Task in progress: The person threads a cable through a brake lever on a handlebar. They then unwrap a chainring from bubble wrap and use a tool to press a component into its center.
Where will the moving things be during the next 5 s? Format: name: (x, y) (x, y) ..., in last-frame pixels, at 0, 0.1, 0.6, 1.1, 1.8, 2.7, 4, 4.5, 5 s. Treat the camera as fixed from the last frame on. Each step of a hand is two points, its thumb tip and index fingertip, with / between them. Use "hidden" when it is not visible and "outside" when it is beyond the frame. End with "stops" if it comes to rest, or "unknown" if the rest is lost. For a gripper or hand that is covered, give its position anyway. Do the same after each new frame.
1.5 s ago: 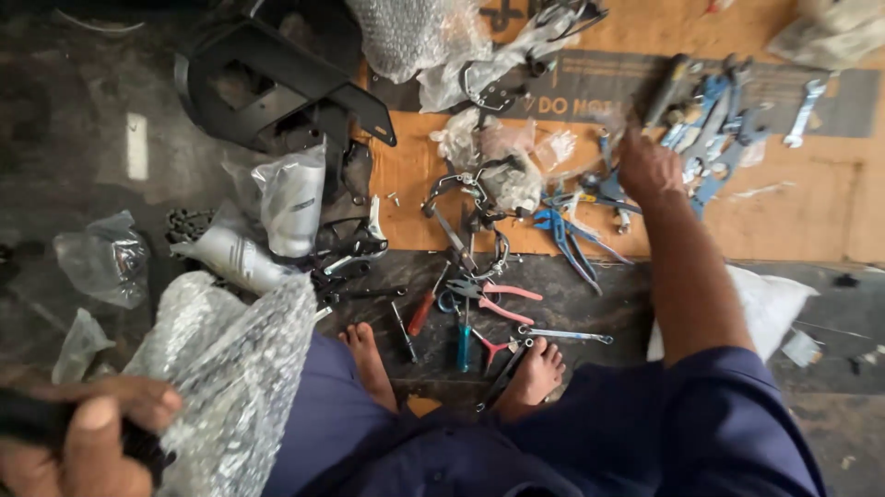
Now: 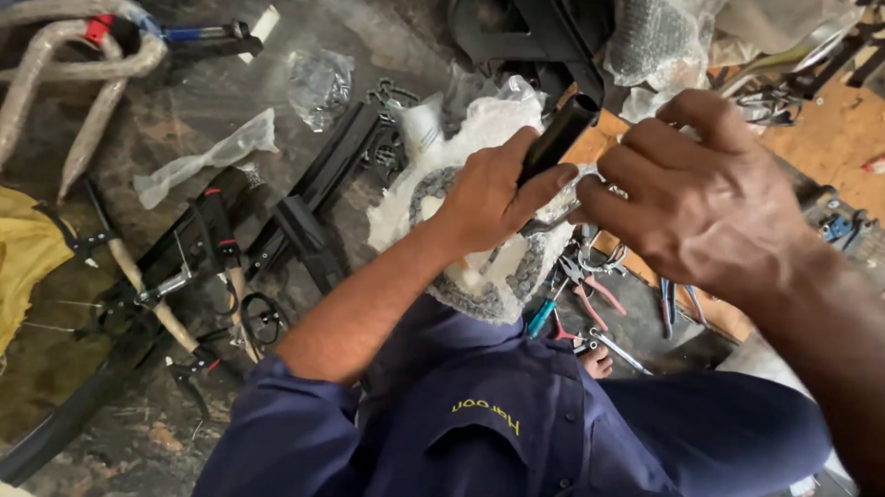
bubble-wrapped bicycle part with black tube: (491, 235) (496, 240) (501, 231) (497, 237) (498, 226) (505, 234) (503, 243) (512, 198) (545, 311)
silver offset ring wrench: (570, 218) (588, 217) (575, 231) (610, 220) (591, 243) (583, 241) (612, 239) (670, 301) (662, 268)
left hand: (568, 175)/(536, 170) (573, 177)/(544, 170) (576, 174)/(543, 170) (577, 186)/(551, 171) (585, 184)/(561, 174) (580, 199)/(563, 175) (589, 211)/(571, 183) (586, 231)/(593, 190) (595, 209)/(567, 229)
right hand: (604, 192)/(615, 196) (608, 197)/(624, 198) (628, 222)/(623, 214) (605, 227)/(620, 210) (574, 243)/(597, 230) (629, 225)/(664, 225) (606, 244)/(661, 231) (644, 312)/(689, 289) (649, 283)/(717, 257)

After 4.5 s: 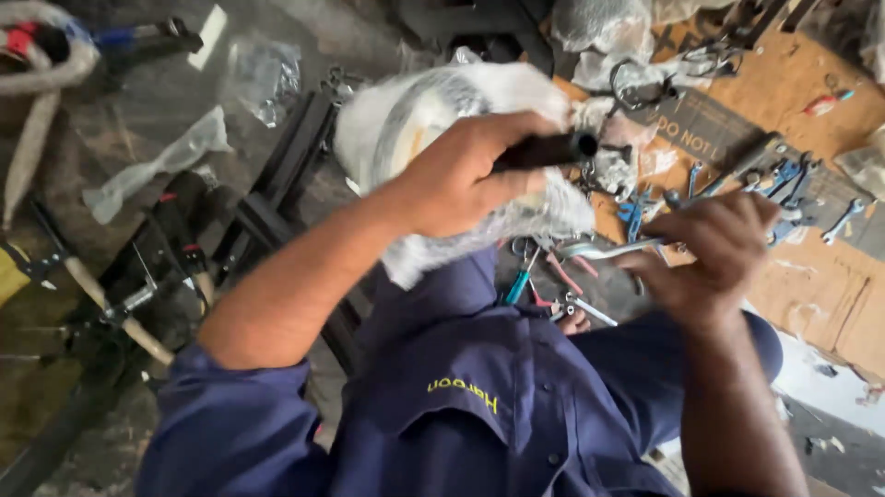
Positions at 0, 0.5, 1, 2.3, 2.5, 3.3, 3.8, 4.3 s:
bubble-wrapped bicycle part with black tube: (463, 166) (513, 277) (499, 303) (522, 315) (523, 307) (524, 313) stops
silver offset ring wrench: (633, 246) (621, 215) (571, 232) (589, 270) (548, 264) (564, 280) (611, 274) (603, 266)
left hand: (542, 189)/(544, 146) (547, 164)/(523, 190) (506, 218)/(509, 234) (548, 170)/(537, 234) (547, 160)/(541, 226) (572, 187)/(553, 242) (562, 177)/(544, 242) (563, 194)/(548, 251)
right hand: (610, 261)/(650, 231) (611, 232)/(672, 195) (591, 240)/(634, 192) (601, 271)/(647, 230) (610, 235)/(633, 219) (582, 269)/(624, 240) (597, 290)/(634, 262) (599, 286)/(629, 248)

